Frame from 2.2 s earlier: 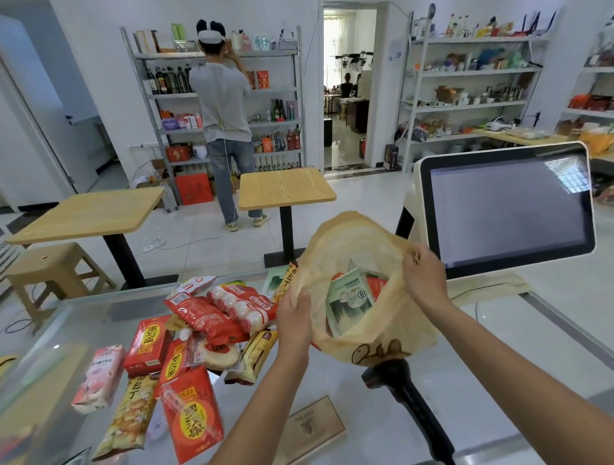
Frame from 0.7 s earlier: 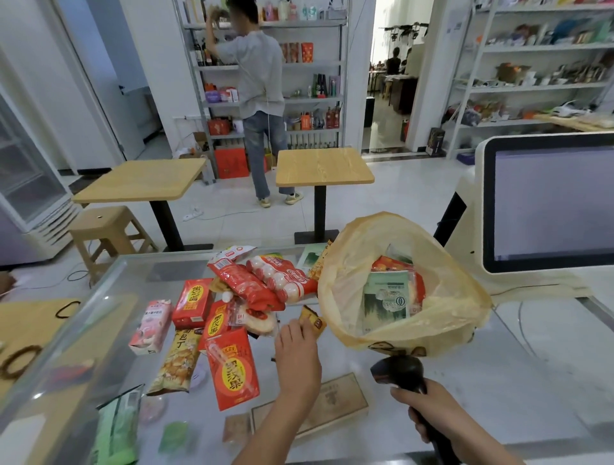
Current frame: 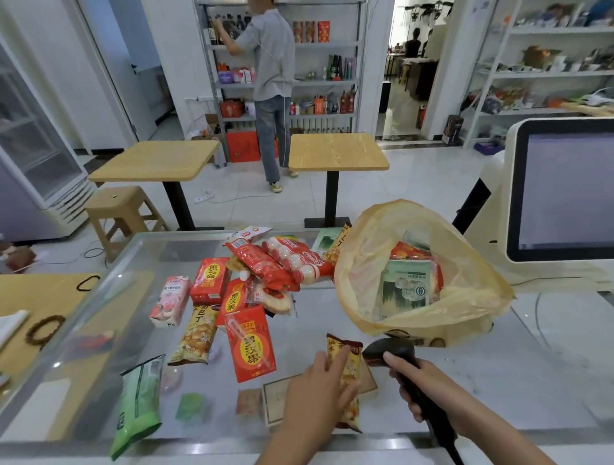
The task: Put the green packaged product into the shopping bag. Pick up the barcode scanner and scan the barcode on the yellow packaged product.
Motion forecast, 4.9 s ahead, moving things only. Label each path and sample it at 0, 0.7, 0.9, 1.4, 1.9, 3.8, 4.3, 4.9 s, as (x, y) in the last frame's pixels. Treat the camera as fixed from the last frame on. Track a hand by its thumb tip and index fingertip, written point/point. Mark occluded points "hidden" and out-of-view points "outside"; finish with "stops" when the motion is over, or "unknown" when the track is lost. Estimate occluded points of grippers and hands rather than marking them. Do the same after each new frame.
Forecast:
black barcode scanner: (413, 379) (434, 383) (436, 384) (433, 379) (433, 372) (485, 384) (379, 375) (386, 376)
yellow snack packet: (346, 379) (338, 378) (344, 370) (329, 341) (329, 343) (332, 344) (317, 330) (401, 271)
left hand: (360, 373)/(349, 334) (331, 363)/(328, 349) (347, 360)/(333, 333) (330, 376)/(325, 336) (325, 363)/(322, 320) (325, 361)/(320, 323) (318, 344)/(310, 318) (390, 286)/(373, 251)
right hand: (378, 355)/(388, 380) (399, 356)/(407, 379) (400, 355)/(407, 381) (408, 327)/(406, 379) (404, 310)/(406, 370) (474, 329)/(454, 385) (356, 330)/(365, 372) (410, 256)/(402, 264)

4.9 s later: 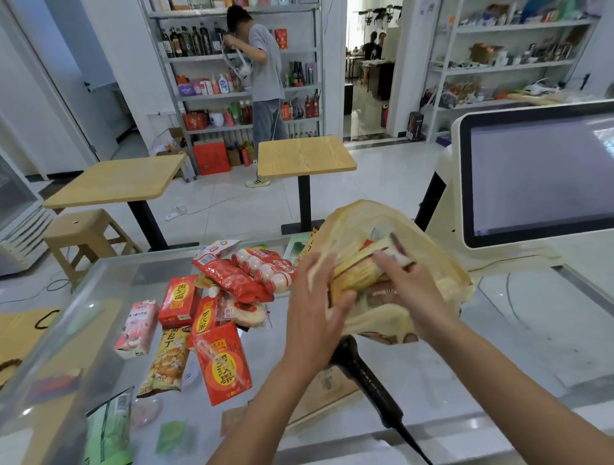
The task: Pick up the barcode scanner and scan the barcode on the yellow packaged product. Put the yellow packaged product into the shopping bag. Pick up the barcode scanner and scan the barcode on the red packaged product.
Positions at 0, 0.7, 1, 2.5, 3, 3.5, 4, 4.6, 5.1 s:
translucent yellow shopping bag: (389, 268) (386, 276) (378, 273) (378, 273) (378, 273) (378, 273) (378, 273) (378, 273) (372, 277)
black barcode scanner: (363, 376) (363, 376) (363, 376) (350, 401) (315, 386) (261, 353) (278, 344) (290, 381) (296, 370)
yellow snack packet: (366, 268) (353, 282) (340, 298) stops
red drink carton: (223, 362) (223, 362) (223, 362) (282, 378) (266, 349) (275, 350) (275, 347) (255, 317) (365, 265)
left hand: (353, 285)/(335, 253) (318, 268)/(322, 273) (260, 345)/(215, 321) (286, 418)/(269, 372) (261, 369)/(257, 335) (277, 372)/(263, 340) (276, 366)/(262, 340) (257, 332)/(237, 314) (315, 260)/(313, 264)
right hand: (371, 254)/(365, 262) (348, 253)/(371, 234) (356, 350)/(374, 359) (316, 383)/(332, 384) (300, 331)/(305, 378) (241, 294)/(257, 353) (265, 292)/(276, 346) (285, 325)/(301, 365) (358, 234)/(363, 251)

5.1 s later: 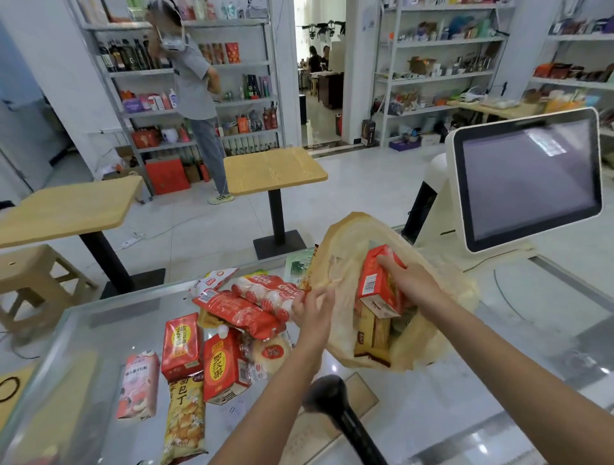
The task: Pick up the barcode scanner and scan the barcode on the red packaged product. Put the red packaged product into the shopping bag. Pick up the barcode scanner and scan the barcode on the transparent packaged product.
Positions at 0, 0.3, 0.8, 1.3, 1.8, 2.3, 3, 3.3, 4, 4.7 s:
translucent yellow shopping bag: (389, 292) (396, 298) (426, 254) (431, 293) (415, 285) stops
black barcode scanner: (343, 417) (343, 417) (343, 417) (343, 417) (343, 417) (343, 417) (363, 420) (400, 414) (396, 375) (396, 348)
red drink carton: (381, 282) (389, 276) (422, 281) stops
clear rice cracker packet: (270, 354) (270, 354) (270, 354) (270, 354) (270, 354) (281, 359) (297, 367) (303, 377) (335, 397) (308, 362)
left hand: (336, 285)/(329, 288) (336, 303)/(344, 294) (364, 211)/(360, 205) (365, 287)/(360, 281) (346, 282)/(325, 267) (296, 329)/(304, 323) (298, 439)/(293, 398) (291, 385)/(288, 390) (337, 418)/(333, 396) (322, 376)/(306, 342)
right hand: (376, 253)/(378, 268) (389, 243)/(410, 267) (489, 241)/(491, 242) (518, 263)/(502, 259) (463, 291)/(471, 284) (356, 390)/(365, 377) (336, 411)/(351, 422) (373, 401)/(384, 413) (370, 330)/(377, 370) (358, 301)/(374, 354)

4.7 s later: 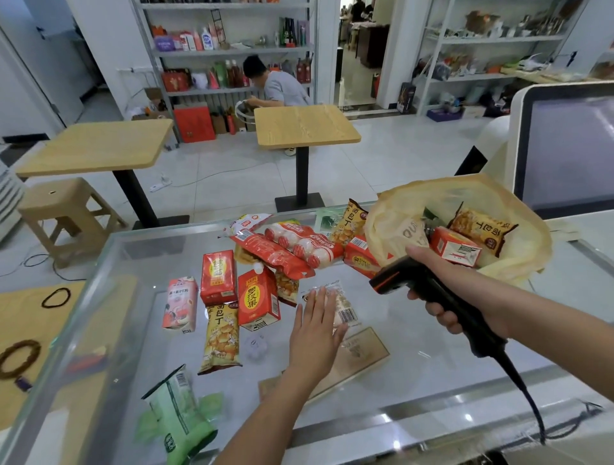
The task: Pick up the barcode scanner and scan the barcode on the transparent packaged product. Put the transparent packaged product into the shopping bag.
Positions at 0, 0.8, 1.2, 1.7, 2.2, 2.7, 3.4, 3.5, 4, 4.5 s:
translucent yellow shopping bag: (460, 233) (460, 233) (460, 233) (460, 233) (451, 250) stops
black barcode scanner: (436, 295) (431, 306) (408, 319) (396, 340) (399, 337) (399, 337) (393, 341) (392, 342) (392, 347) (398, 347)
clear rice cracker packet: (334, 307) (333, 306) (332, 306) (357, 291) (464, 226) (442, 235) stops
red snack pouch: (272, 254) (272, 254) (272, 254) (272, 254) (272, 254) (272, 254) (272, 254) (272, 254) (272, 254) (282, 261)
left hand: (348, 320)/(332, 290) (345, 319)/(331, 290) (343, 320)/(329, 289) (358, 306)/(343, 275) (386, 240)/(345, 218) (340, 269)/(345, 274) (326, 354)/(303, 328) (328, 364)/(306, 335) (296, 288)/(298, 269) (304, 292)/(313, 274)
right hand: (402, 249)/(408, 302) (398, 261)/(408, 311) (383, 281)/(393, 315) (378, 281)/(396, 326) (472, 214)/(478, 233) (412, 275)/(426, 292) (368, 333)/(370, 334) stops

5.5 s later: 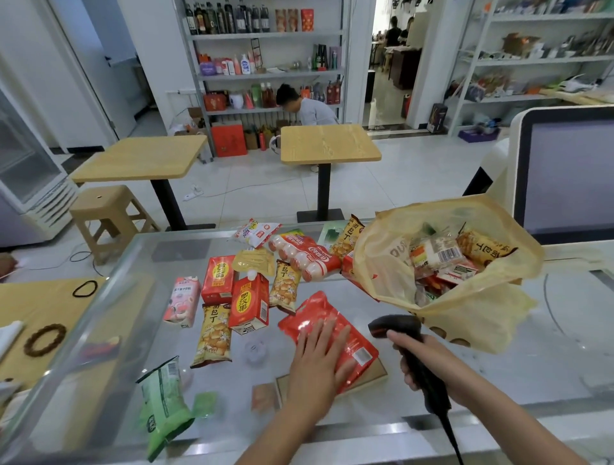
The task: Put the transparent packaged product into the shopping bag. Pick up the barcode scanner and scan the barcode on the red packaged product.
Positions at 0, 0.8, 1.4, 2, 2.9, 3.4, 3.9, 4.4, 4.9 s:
black barcode scanner: (414, 360) (470, 287) (503, 305) (497, 299) outside outside (500, 330) (418, 367) (394, 363)
red snack pouch: (331, 336) (336, 318) (335, 317) (334, 318) (334, 319) (334, 317) (335, 318) (332, 318) (324, 323)
left hand: (352, 357)/(345, 333) (346, 343)/(352, 308) (345, 342)/(351, 308) (346, 344)/(351, 308) (348, 346)/(350, 306) (349, 347)/(350, 306) (349, 343)/(310, 294) (345, 340)/(310, 320) (323, 341)/(303, 320)
right hand: (382, 336)/(390, 352) (415, 220)/(431, 292) (427, 226)/(450, 310) (422, 218)/(419, 292) (501, 197)/(508, 305) (504, 204)/(512, 306) (433, 247)/(452, 320) (386, 311)/(396, 362) (369, 318)/(375, 357)

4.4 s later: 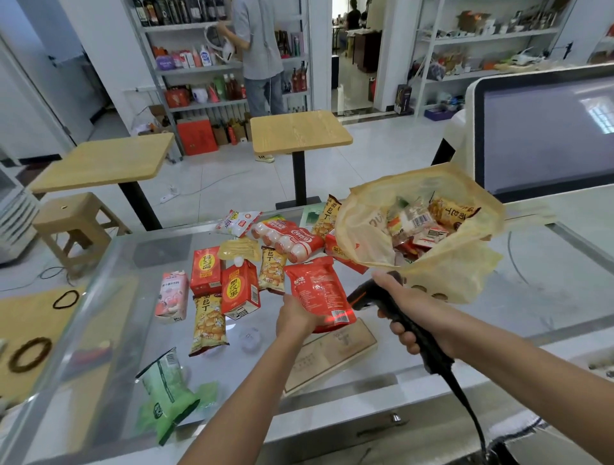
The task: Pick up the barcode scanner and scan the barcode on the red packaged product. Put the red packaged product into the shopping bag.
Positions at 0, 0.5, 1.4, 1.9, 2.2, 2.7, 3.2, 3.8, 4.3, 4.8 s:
translucent yellow shopping bag: (420, 232) (420, 232) (415, 227) (410, 212) (400, 213) stops
black barcode scanner: (401, 317) (381, 321) (369, 321) (369, 321) (367, 321) (372, 327) (371, 326) (371, 324) (391, 302) (403, 246)
red snack pouch: (320, 293) (312, 294) (420, 181) (402, 214) (388, 203) stops
second yellow snack packet: (272, 269) (272, 269) (272, 269) (272, 269) (272, 269) (274, 267) (274, 268) (311, 314) (337, 321) (328, 284)
left hand: (335, 310)/(300, 298) (314, 314)/(294, 297) (379, 218)/(378, 220) (348, 220)/(359, 203) (312, 279)/(310, 259) (291, 315)/(292, 298) (281, 290)/(282, 282) (298, 308)/(293, 290) (323, 316)/(333, 294) (328, 295)/(306, 278)
right hand: (368, 273)/(381, 318) (355, 284)/(364, 319) (414, 177)/(417, 177) (400, 199)/(431, 189) (362, 293)/(370, 297) (351, 317)/(352, 320) (349, 314)/(350, 318) (347, 315)/(349, 321) (361, 285)/(369, 303) (369, 197)/(389, 253)

